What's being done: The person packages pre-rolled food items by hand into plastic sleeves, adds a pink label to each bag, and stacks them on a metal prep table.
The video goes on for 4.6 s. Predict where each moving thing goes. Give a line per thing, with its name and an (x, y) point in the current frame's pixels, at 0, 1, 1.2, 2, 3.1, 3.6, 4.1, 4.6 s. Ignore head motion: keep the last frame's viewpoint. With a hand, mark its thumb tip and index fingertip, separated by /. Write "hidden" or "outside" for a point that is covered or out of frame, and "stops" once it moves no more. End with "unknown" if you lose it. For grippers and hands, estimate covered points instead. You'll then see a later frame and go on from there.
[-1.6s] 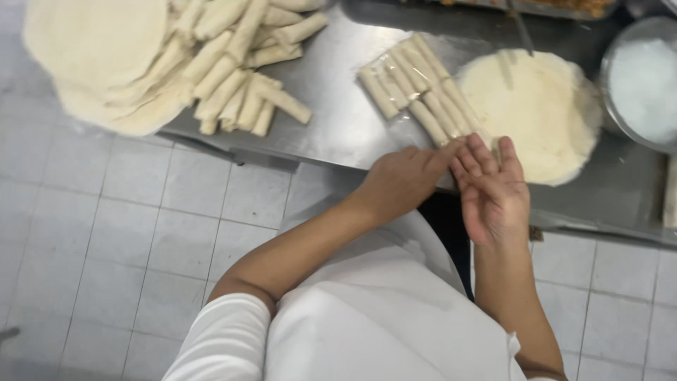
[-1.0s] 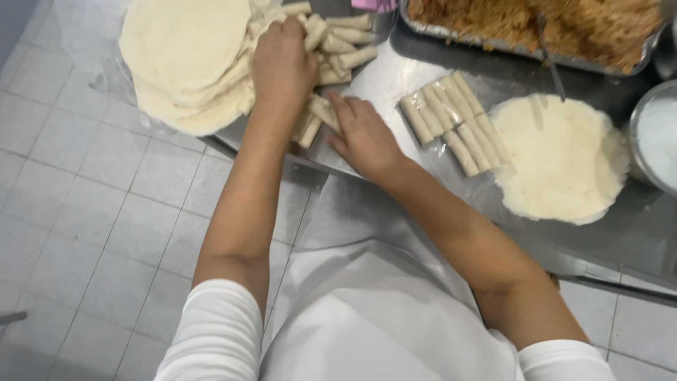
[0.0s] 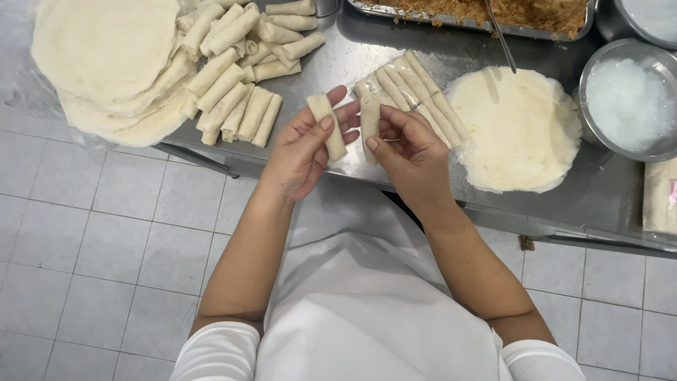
clear plastic bag filled with spring rolls: (415, 103) (415, 103) (415, 103) (415, 103) (410, 111) (410, 113) (410, 119) (414, 110)
spring roll: (370, 127) (344, 140) (369, 154) (423, 208) (414, 141) (415, 147) stops
spring roll: (327, 127) (334, 144) (365, 155) (429, 206) (409, 142) (410, 150) stops
left hand: (336, 123)/(346, 93) (351, 160)/(337, 114) (361, 172)/(354, 123) (420, 192)/(392, 196) (411, 185)/(435, 162) (408, 183)/(432, 163) (380, 140)/(377, 105) (429, 176)/(439, 141)
right hand: (369, 147)/(382, 114) (357, 174)/(353, 137) (350, 179)/(362, 137) (397, 227)/(398, 205) (416, 199)/(426, 168) (418, 174)/(422, 184) (432, 165)/(432, 168) (450, 181)/(448, 171)

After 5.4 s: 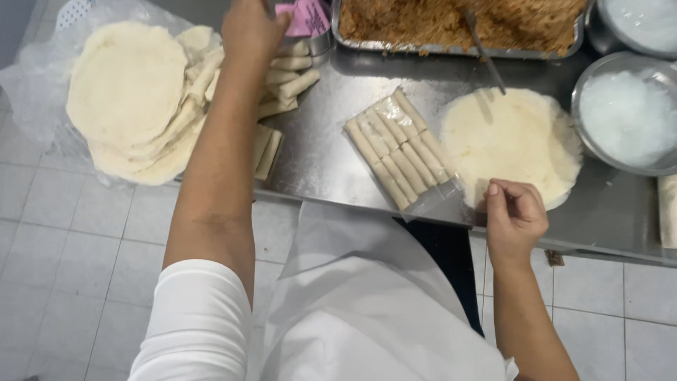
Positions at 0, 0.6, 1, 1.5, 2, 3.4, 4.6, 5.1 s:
clear plastic bag filled with spring rolls: (402, 150) (402, 150) (402, 150) (399, 149) (400, 143) (404, 163) outside hidden
pink paper label: hidden hidden (330, 84) (419, 208) (440, 230) (408, 175) outside hidden
left hand: (295, 23)/(278, 30) (270, 32)/(270, 16) (308, 92)/(303, 101) (386, 210)/(394, 201) (435, 219)/(425, 206) (420, 249)/(434, 215) (358, 164)/(364, 148) outside
right hand: (497, 192)/(495, 192) (496, 195)/(493, 193) (493, 206)/(487, 201) (428, 220)/(425, 217) (448, 240)/(442, 247) (440, 234)/(426, 234) outside (491, 181)/(478, 186)

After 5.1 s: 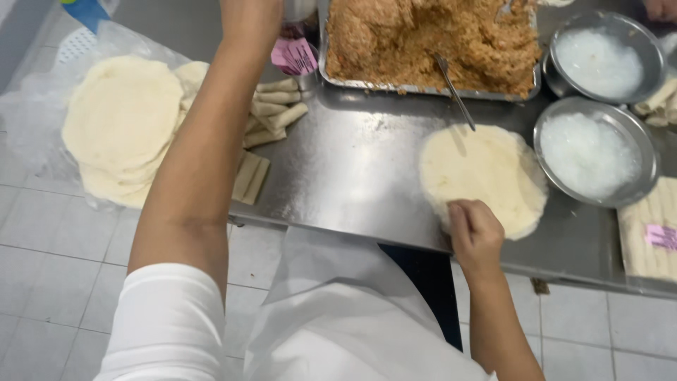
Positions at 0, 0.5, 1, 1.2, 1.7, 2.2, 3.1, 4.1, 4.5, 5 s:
clear plastic sleeve: hidden hidden (405, 249) (382, 249) (376, 251) (358, 161) stops
bunch of four spring rolls: hidden hidden hidden hidden hidden hidden (256, 205) (233, 227) (248, 213) (226, 226)
left hand: (298, 21)/(305, 11) outside/(292, 1) (380, 269)/(373, 275) (347, 262)/(356, 240) (317, 239)/(323, 227) (220, 162)/(197, 141) (238, 213)/(256, 188) (243, 225)/(239, 211) (249, 211)/(246, 200) (232, 226)/(214, 210)
right hand: (464, 211)/(452, 215) (469, 212)/(452, 218) (390, 291)/(403, 232) (398, 282)/(393, 274) (380, 248)/(378, 219) (270, 202)/(253, 189) (278, 213)/(276, 187) (270, 184)/(263, 178) (265, 215)/(259, 198) (218, 181)/(194, 172)

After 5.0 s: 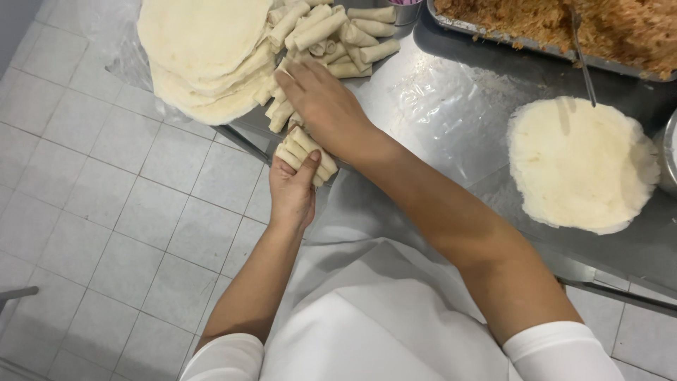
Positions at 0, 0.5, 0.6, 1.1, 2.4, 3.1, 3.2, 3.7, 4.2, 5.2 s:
clear plastic sleeve: (442, 111) (442, 111) (442, 111) (442, 111) (442, 111) (442, 111) (442, 111) (454, 134) (424, 137) (435, 161)
bunch of four spring rolls: (307, 156) (309, 157) (316, 155) (325, 161) (344, 150) (403, 176) (424, 179) (561, 154) (470, 81) (458, 172)
spring roll: hidden (333, 130) (338, 140) (384, 99) (355, 98) stops
left hand: (316, 156)/(296, 136) (323, 158)/(309, 137) (329, 158)/(316, 138) (337, 164)/(327, 147) (358, 154)/(346, 131) (398, 139)/(394, 156) (423, 140)/(411, 152) (476, 220)/(482, 188) (421, 174)/(428, 169) (501, 224)/(511, 209)
right hand: (306, 106)/(285, 90) (340, 137)/(328, 112) (345, 145)/(334, 123) (337, 112)/(319, 88) (360, 155)/(360, 128) (393, 209)/(437, 130) (419, 197)/(446, 139) (554, 170)/(602, 145) (467, 106)/(490, 68) (490, 197)/(501, 163)

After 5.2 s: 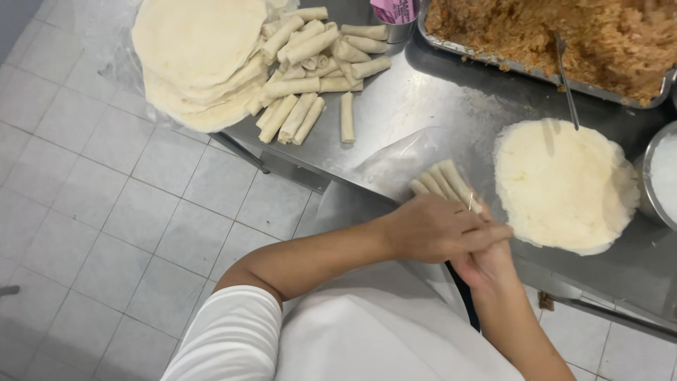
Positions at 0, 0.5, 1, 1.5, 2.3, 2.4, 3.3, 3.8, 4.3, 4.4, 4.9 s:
clear plastic sleeve: (423, 175) (441, 170) (461, 189) (449, 157) stops
bunch of four spring rolls: (444, 187) (436, 159) (443, 165) (434, 131) stops
pair of spring rolls: hidden hidden hidden hidden (234, 82) (246, 121) (306, 140) (305, 137) (298, 132) (277, 124) (343, 162)
left hand: (482, 242)/(492, 228) (462, 240)/(472, 231) (426, 201)/(434, 193) (398, 153)/(400, 147) (230, 88)/(243, 79) (239, 119)/(253, 109) (304, 134)/(315, 118) (302, 130)/(313, 119) (290, 130)/(303, 114) (286, 125)/(284, 109) (320, 154)/(333, 134)
right hand: (475, 213)/(486, 180) (446, 189)/(466, 152) (454, 183)/(448, 156) (496, 214)/(501, 175) (301, 125)/(287, 113) (302, 123)/(298, 119) (313, 134)/(321, 102) (318, 142)/(310, 116) (304, 149)/(291, 126) (299, 148)/(288, 125) (340, 182)/(343, 151)

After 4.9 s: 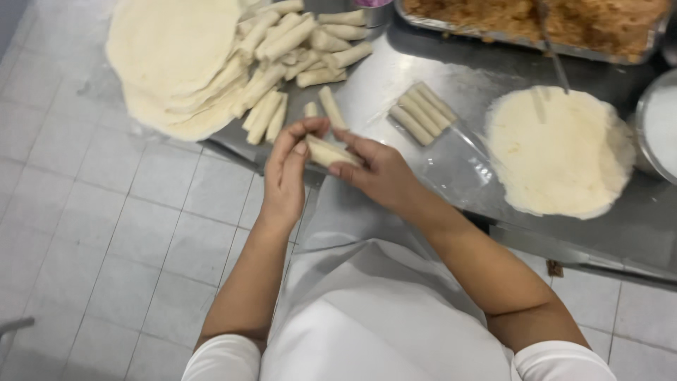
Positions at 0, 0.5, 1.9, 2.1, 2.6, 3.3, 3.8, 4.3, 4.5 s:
clear plastic sleeve: (444, 142) (445, 142) (424, 155) (417, 158) (418, 168) (424, 174) (419, 169) (421, 168) (423, 159)
bunch of four spring rolls: (422, 113) (422, 113) (417, 124) (410, 127) (406, 140) (408, 143) (410, 137) stops
pair of spring rolls: (332, 155) (539, 214) (393, 137) (389, 143) (389, 164) (395, 173) (386, 153) (377, 134) (395, 140)
left hand: (308, 148)/(319, 127) (478, 200)/(467, 178) (452, 211)/(459, 207) (456, 228)/(473, 222) (385, 156)/(370, 112) (409, 161)/(392, 116) (408, 156)/(406, 119) (425, 199)/(433, 155) (374, 157)/(389, 114)
right hand: (332, 175)/(332, 143) (533, 237)/(541, 209) (412, 195)/(406, 171) (410, 204)/(400, 177) (427, 189)/(416, 170) (430, 205)/(418, 181) (421, 198)/(407, 174) (416, 214)/(404, 189) (430, 196)/(424, 164)

